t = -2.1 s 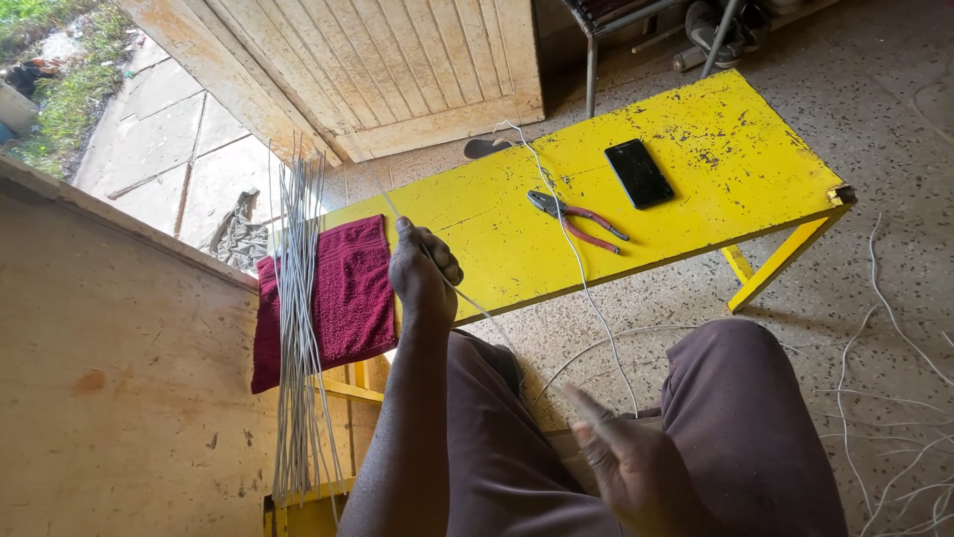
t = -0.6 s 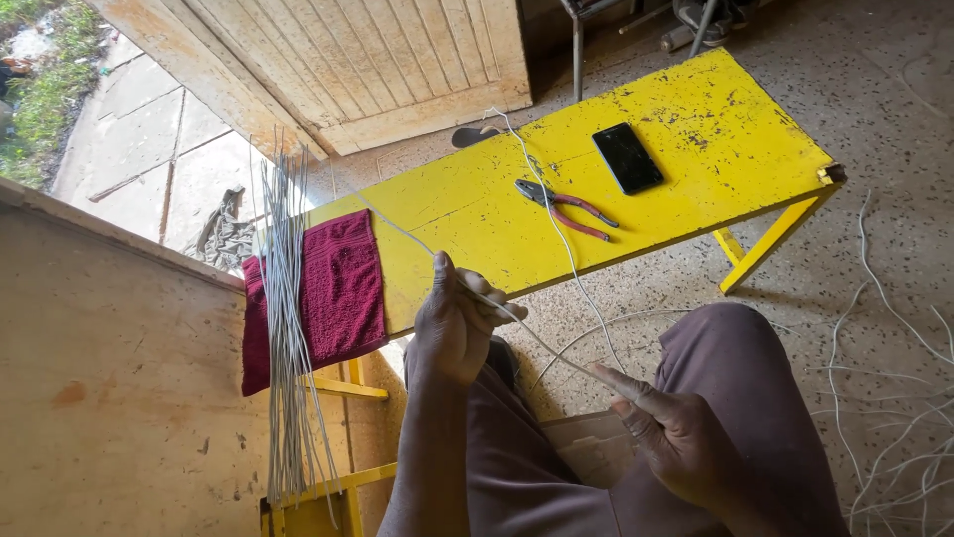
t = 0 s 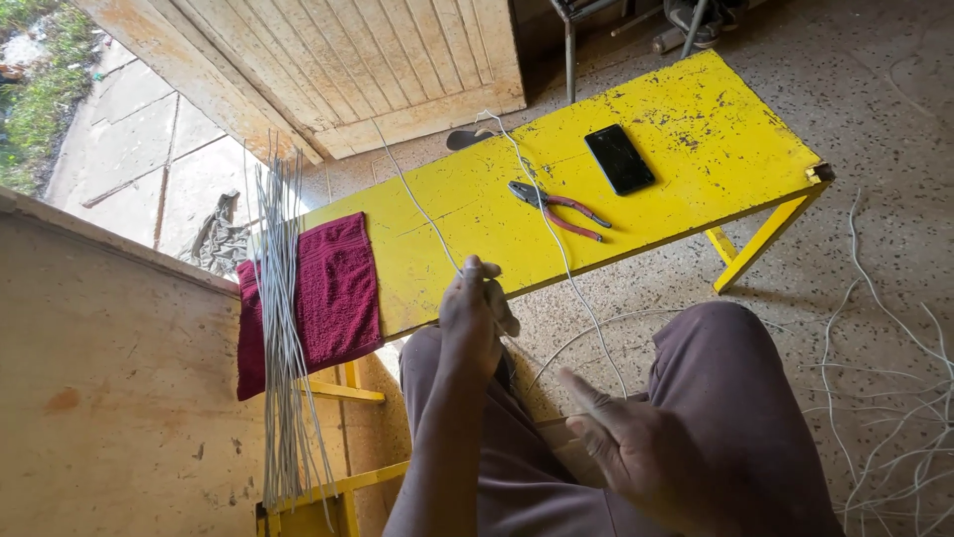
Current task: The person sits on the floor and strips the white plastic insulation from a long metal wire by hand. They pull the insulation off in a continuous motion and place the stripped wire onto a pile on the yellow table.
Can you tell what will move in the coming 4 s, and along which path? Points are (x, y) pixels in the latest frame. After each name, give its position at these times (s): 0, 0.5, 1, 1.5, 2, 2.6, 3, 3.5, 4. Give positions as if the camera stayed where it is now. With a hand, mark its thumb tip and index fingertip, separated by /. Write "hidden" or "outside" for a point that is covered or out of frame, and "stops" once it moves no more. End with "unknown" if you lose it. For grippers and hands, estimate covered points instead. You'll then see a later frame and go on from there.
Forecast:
long thin gray wire: (465, 283) (458, 275) (470, 273) (455, 285) (464, 283) (470, 267) (477, 258) (468, 262) (472, 265)
left hand: (471, 260)/(500, 272) (441, 259)/(463, 282) (457, 256)/(492, 275) (422, 258)/(450, 264) (434, 255)/(465, 254) (440, 232)/(470, 267) (464, 232)/(491, 255) (453, 243)/(478, 282) (457, 247)/(491, 287)
right hand: (574, 430)/(565, 371) (553, 443)/(545, 399) (599, 436)/(566, 381) (605, 433)/(586, 414) (619, 433)/(588, 426) (582, 425)/(560, 382) (569, 431)/(548, 391) (586, 402)/(571, 366) (570, 411)/(560, 368)

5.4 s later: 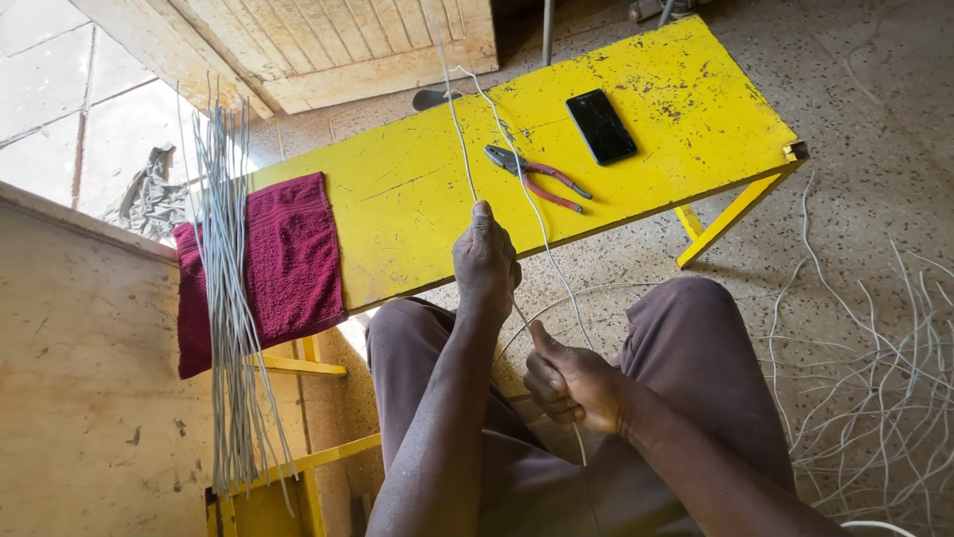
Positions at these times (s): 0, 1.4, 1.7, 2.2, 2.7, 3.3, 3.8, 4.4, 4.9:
long thin gray wire: (480, 218) (456, 226) (462, 223) (458, 224) (452, 226) (432, 220) (445, 219) (451, 216) (445, 222)
left hand: (481, 203)/(496, 247) (443, 206)/(458, 253) (457, 204)/(468, 255) (459, 213)/(467, 257) (437, 208)/(460, 249) (418, 205)/(449, 243) (431, 204)/(458, 228) (432, 195)/(466, 219) (426, 204)/(458, 234)
right hand: (540, 317)/(556, 385) (530, 361)/(517, 309) (533, 367)/(514, 313) (530, 358)/(507, 310) (538, 349)/(507, 367) (522, 364)/(514, 308) (527, 352)/(520, 305) (528, 340)/(515, 301) (505, 351)/(510, 303)

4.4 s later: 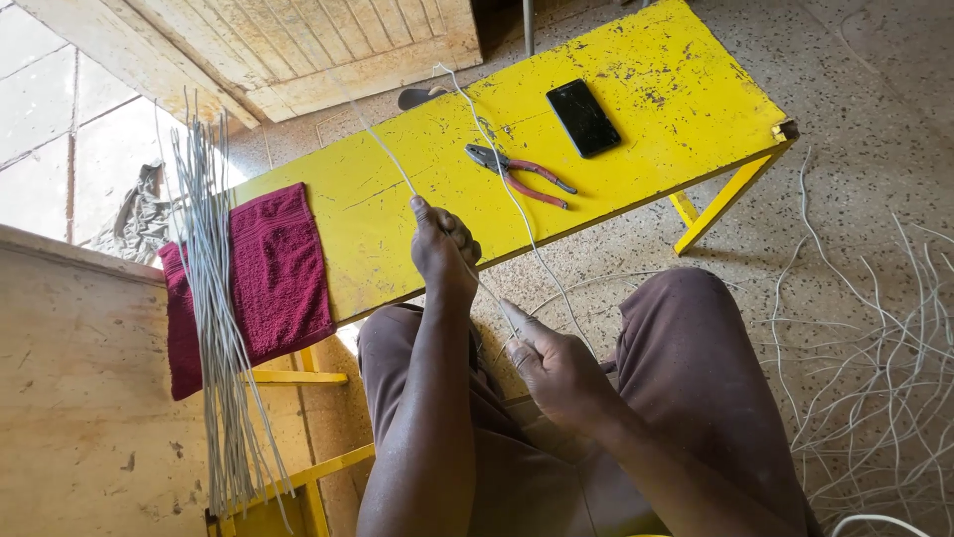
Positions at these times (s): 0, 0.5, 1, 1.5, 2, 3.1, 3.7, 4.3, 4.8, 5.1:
long thin gray wire: (432, 221) (426, 228) (440, 219) (436, 224) (464, 227) (438, 228) (425, 230) (406, 228) (411, 226) (416, 224)
left hand: (413, 201)/(449, 222) (407, 209)/(442, 239) (424, 203)/(462, 224) (419, 207)/(455, 228) (465, 221)/(495, 254) (437, 228)/(465, 264) (424, 225)/(455, 259) (399, 223)/(432, 262) (408, 219)/(431, 261) (414, 218)/(433, 259)
right hand: (519, 343)/(503, 304) (495, 356)/(497, 306) (535, 342)/(518, 303) (532, 348)/(516, 319) (543, 328)/(549, 369) (534, 328)/(514, 321) (523, 332)/(505, 322) (522, 342)/(511, 373) (519, 349)/(511, 379) (514, 359)/(512, 392)

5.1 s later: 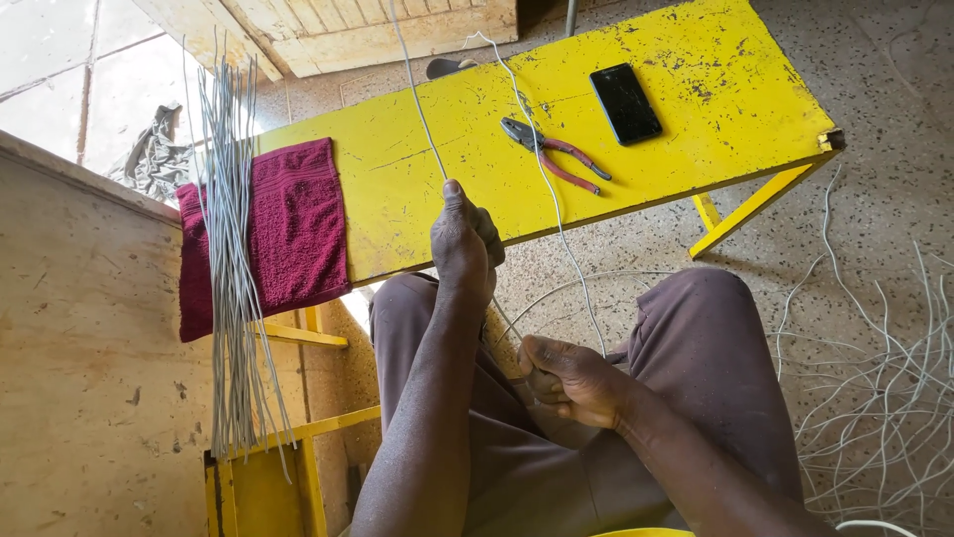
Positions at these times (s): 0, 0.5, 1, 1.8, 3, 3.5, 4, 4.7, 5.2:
long thin gray wire: (450, 188) (435, 186) (447, 194) (495, 197) (486, 198) (466, 196) (425, 204) stops
left hand: (449, 182)/(463, 226) (431, 184)/(454, 231) (448, 189)/(466, 235) (502, 199)/(503, 247) (495, 198)/(519, 246) (473, 193)/(497, 236) (426, 201)/(454, 235) (436, 195)/(474, 228) (424, 207)/(458, 230)
right hand: (531, 336)/(526, 369) (523, 336)/(508, 368) (521, 339)/(505, 359) (524, 321)/(517, 397) (519, 314)/(523, 390) (521, 333)/(510, 398) (530, 327)/(539, 385) (527, 327)/(539, 384) (531, 323)/(544, 377)

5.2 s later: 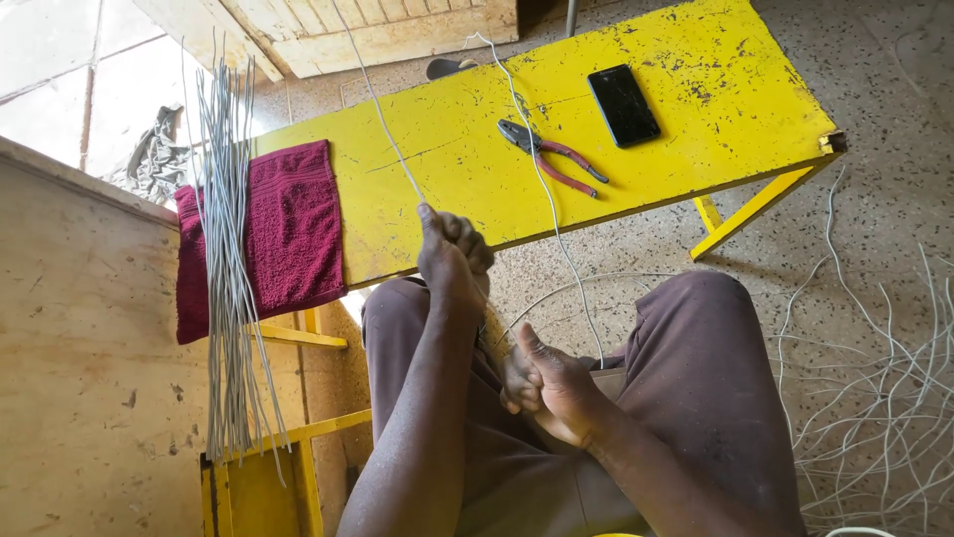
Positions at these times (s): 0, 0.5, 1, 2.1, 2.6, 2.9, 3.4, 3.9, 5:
long thin gray wire: (425, 206) (429, 211) (431, 207) (438, 201) (477, 223) (531, 270) (507, 272) (509, 277) (514, 284)
left hand: (420, 208)/(454, 232) (431, 210)/(456, 246) (429, 206)/(460, 226) (428, 193)/(456, 223) (463, 202)/(488, 225) (492, 201)/(526, 222) (458, 184)/(485, 222) (466, 182)/(478, 228) (462, 184)/(476, 217)
right hand: (526, 326)/(538, 381) (523, 325)/(531, 382) (519, 330)/(488, 347) (516, 341)/(504, 294) (523, 333)/(525, 288) (541, 301)/(525, 263) (526, 310)/(514, 275) (537, 313)/(513, 275) (533, 320)/(524, 303)

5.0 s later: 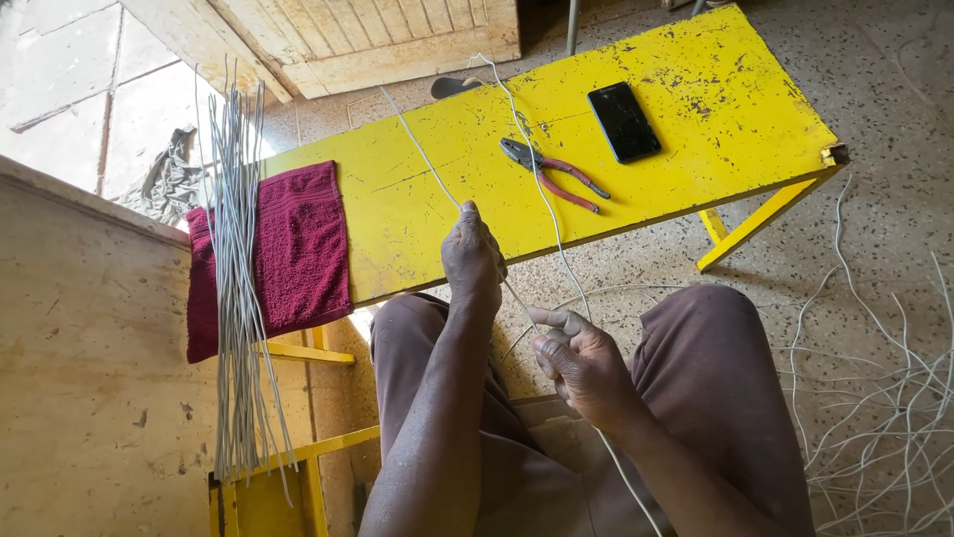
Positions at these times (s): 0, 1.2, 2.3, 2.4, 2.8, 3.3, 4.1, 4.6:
long thin gray wire: (519, 301) (524, 303) (553, 304) (550, 305) (547, 307) (545, 312) (548, 309) (538, 313)
left hand: (466, 204)/(481, 236) (432, 197)/(473, 209) (488, 200)/(509, 229) (482, 200)/(503, 226) (478, 191)/(495, 237) (460, 201)/(480, 243) (448, 200)/(490, 220) (450, 195)/(482, 222)
right hand: (539, 338)/(529, 321) (558, 341)/(535, 313) (558, 311)/(535, 283) (556, 308)/(534, 282) (554, 318)/(528, 275) (543, 321)/(525, 270) (565, 338)/(543, 288) (551, 340)/(534, 297)

